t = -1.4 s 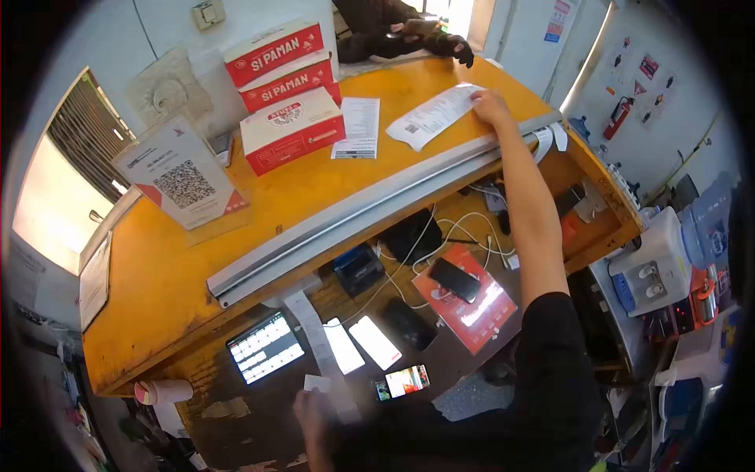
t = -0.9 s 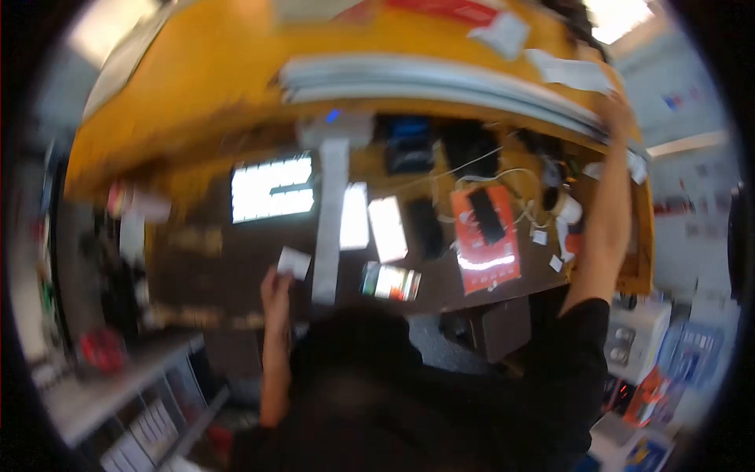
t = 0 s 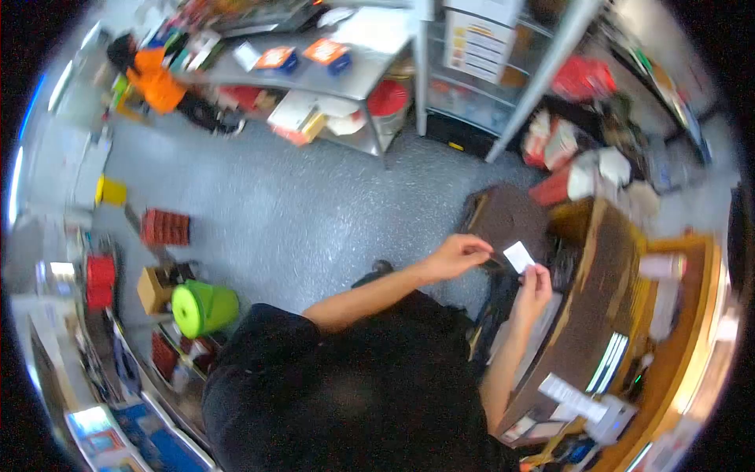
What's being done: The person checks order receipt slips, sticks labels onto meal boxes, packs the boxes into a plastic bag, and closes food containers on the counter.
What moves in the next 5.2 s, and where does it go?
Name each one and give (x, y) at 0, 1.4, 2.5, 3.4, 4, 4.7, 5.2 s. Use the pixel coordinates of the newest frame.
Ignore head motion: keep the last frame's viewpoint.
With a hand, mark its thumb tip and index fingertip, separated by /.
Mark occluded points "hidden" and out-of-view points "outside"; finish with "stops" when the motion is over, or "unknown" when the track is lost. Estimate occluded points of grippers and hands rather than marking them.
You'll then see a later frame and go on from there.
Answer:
small white sticker label: (519, 257) (330, 64) (311, 64) hidden hidden hidden hidden
orange and blue meal box: (328, 54) (285, 30) (294, 34) hidden hidden hidden hidden
left hand: (483, 257)/(486, 254) (308, 62)/(309, 52) (310, 60)/(308, 54) (498, 221)/(511, 215) (547, 393)/(551, 386) (576, 393)/(573, 393) (574, 379)/(572, 382)
right hand: (530, 266)/(528, 266) (336, 62)/(336, 66) (313, 83)/(317, 86) (424, 335)/(417, 334) (440, 372)/(436, 366) (574, 400)/(573, 401) (576, 406)/(573, 408)

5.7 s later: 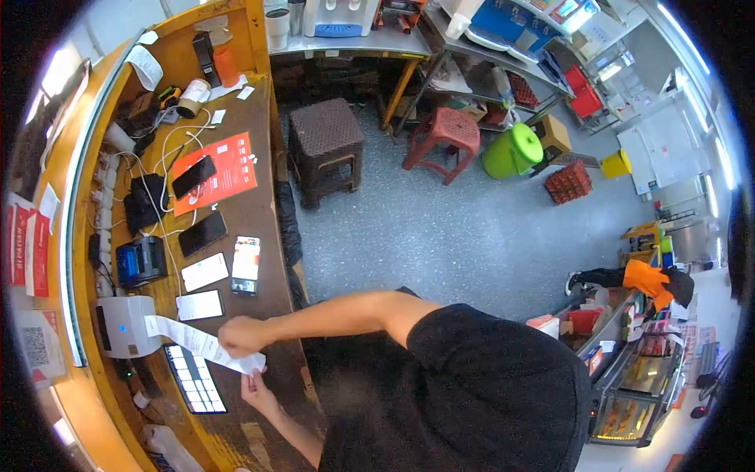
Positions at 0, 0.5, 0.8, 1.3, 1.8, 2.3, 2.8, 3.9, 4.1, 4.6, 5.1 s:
long white label strip: (203, 343) (209, 331) (214, 328) (214, 328) (214, 328) (214, 328) (214, 328) (214, 328) (214, 328) hidden hidden
small white sticker label: (250, 360) (367, 253) (369, 231) (369, 231) (369, 231) (369, 231) (369, 231) (502, 150) (577, 187) (613, 355) (599, 383)
left hand: (254, 370)/(250, 363) (277, 328)/(255, 327) (456, 271)/(450, 263) (389, 302)/(379, 300) (347, 272)/(341, 269) (394, 365)/(393, 369) (391, 360)/(390, 364) (336, 329)/(335, 331) (348, 293)/(347, 295) (592, 327)/(590, 326) (597, 374)/(596, 375)
right hand: (232, 348)/(234, 344) (391, 242)/(385, 248) (497, 288)/(491, 290) (478, 326)/(478, 333) (432, 236)/(431, 239) (375, 230)/(377, 229) (375, 233)/(378, 235) (497, 146)/(495, 155) (576, 179)/(568, 186) (613, 358)/(608, 355) (599, 386)/(594, 386)

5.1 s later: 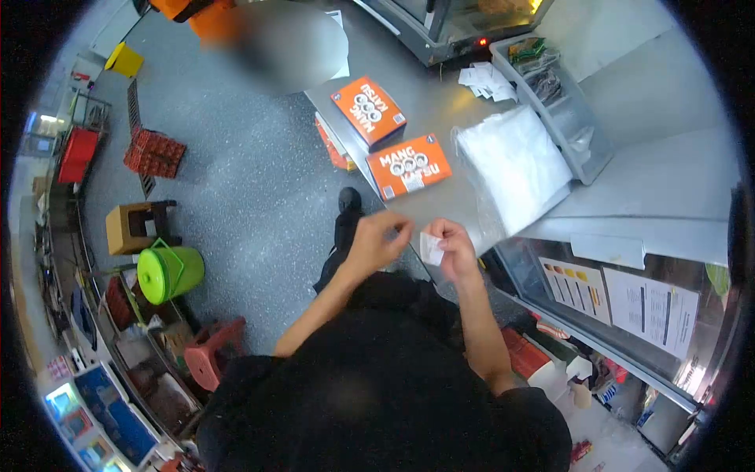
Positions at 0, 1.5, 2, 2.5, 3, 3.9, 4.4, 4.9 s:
small white sticker label: (413, 182) (413, 182) (413, 182) (413, 182) (395, 185) hidden hidden hidden
small white sticker label: (432, 248) (399, 112) (375, 94) (376, 90) hidden hidden (408, 131) (408, 131)
orange and blue meal box: (408, 166) (408, 166) (408, 166) (408, 166) (409, 170) (394, 135) stops
orange and blue meal box: (368, 111) (371, 89) (374, 80) (375, 78) (388, 85) (415, 118) (402, 120) (402, 120)
clear plastic bag: hidden hidden hidden hidden hidden (510, 165) (543, 159) (509, 230)
left hand: (407, 226)/(407, 220) (367, 104)/(376, 73) (363, 97)/(375, 80) (368, 98)/(376, 79) (384, 99)/(399, 58) (422, 141)/(429, 97) (494, 169)/(505, 122) (478, 153)/(480, 144)
right hand: (442, 239)/(440, 242) (405, 119)/(409, 119) (381, 98)/(382, 101) (382, 100)/(381, 107) (424, 171)/(424, 185) (517, 165)/(517, 167) (574, 147)/(570, 148) (594, 221)/(589, 213)

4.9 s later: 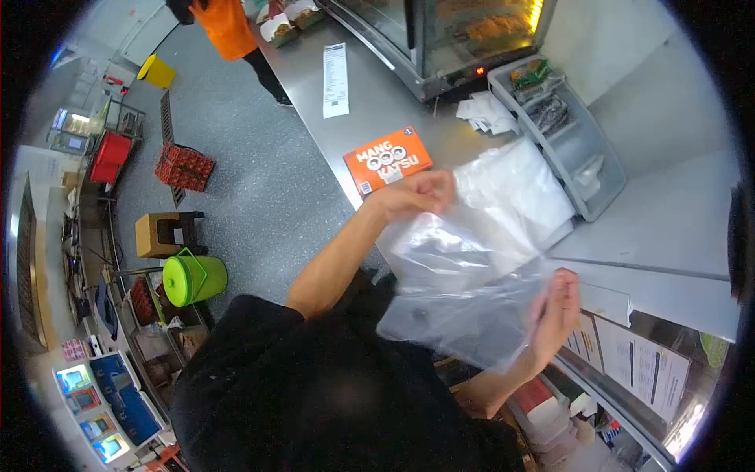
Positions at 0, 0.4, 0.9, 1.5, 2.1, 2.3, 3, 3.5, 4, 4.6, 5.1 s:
clear plastic bag: (462, 283) (362, 267) (270, 283) (222, 290) (218, 300) (224, 303) (218, 309) (209, 304) (222, 320) (216, 292) (240, 287)
left hand: (439, 204)/(445, 193) (337, 227)/(368, 223) (234, 277)/(244, 273) (237, 305)/(238, 306) (213, 308)/(217, 310) (224, 305)/(228, 304) (216, 307)/(216, 305) (202, 305)/(199, 300) (212, 315)/(209, 307) (201, 296)/(204, 299) (234, 304)/(233, 306)
right hand: (561, 278)/(559, 267) (421, 246)/(414, 231) (297, 259)/(302, 248) (230, 301)/(238, 298) (222, 299)/(224, 300) (227, 301)/(230, 300) (219, 297)/(220, 292) (214, 300)/(214, 292) (221, 305)/(223, 297) (226, 278)/(233, 274) (248, 276)/(251, 272)

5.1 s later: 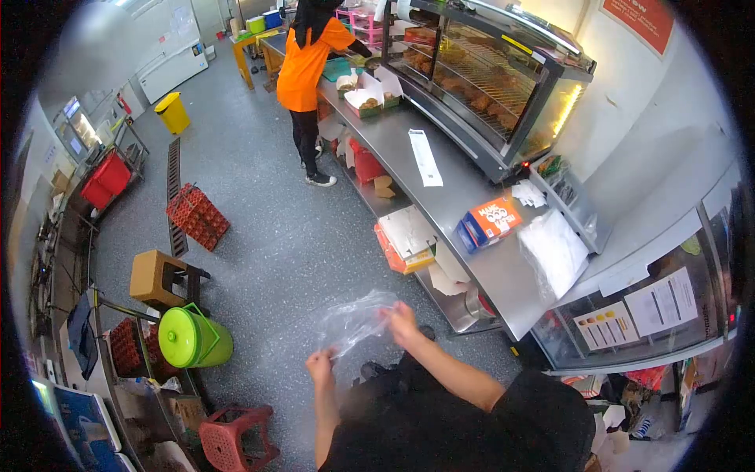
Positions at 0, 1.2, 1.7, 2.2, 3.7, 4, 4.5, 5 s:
clear plastic bag: (354, 327) (357, 346) (364, 333) (357, 327) (346, 329) (349, 319) (353, 324) (349, 319)
left hand: (331, 350)/(331, 353) (364, 359)/(364, 353) (369, 351)/(364, 348) (370, 344)/(369, 341) (327, 343)/(332, 344) (329, 333)/(327, 335) (338, 337)/(335, 334) (338, 334)/(335, 330)
right hand: (378, 309)/(380, 306) (359, 337)/(355, 341) (366, 335)/(374, 333) (367, 343)/(371, 335) (378, 314)/(381, 316) (371, 313)/(368, 309) stops

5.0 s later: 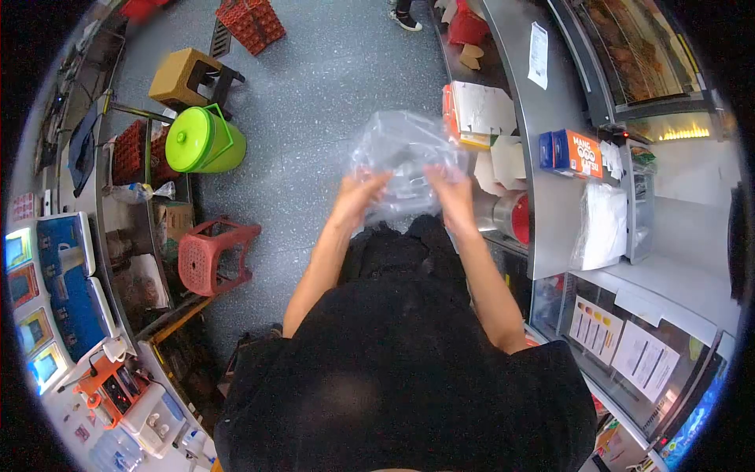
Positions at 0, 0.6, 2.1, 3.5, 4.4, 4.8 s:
orange and blue meal box: (582, 155) (582, 155) (582, 155) (582, 155) (630, 123) (619, 95)
clear plastic bag: (403, 163) (405, 181) (385, 179) (394, 201) (609, 71) (633, 86)
left hand: (383, 175)/(380, 170) (386, 198)/(392, 185) (337, 148)/(334, 138) (338, 175)/(333, 174) (625, 52)/(613, 61) (632, 50)/(626, 58)
right hand: (430, 170)/(433, 166) (412, 195)/(417, 204) (417, 146)/(419, 150) (452, 201)/(453, 192) (644, 122)/(644, 109) (623, 107)/(649, 94)

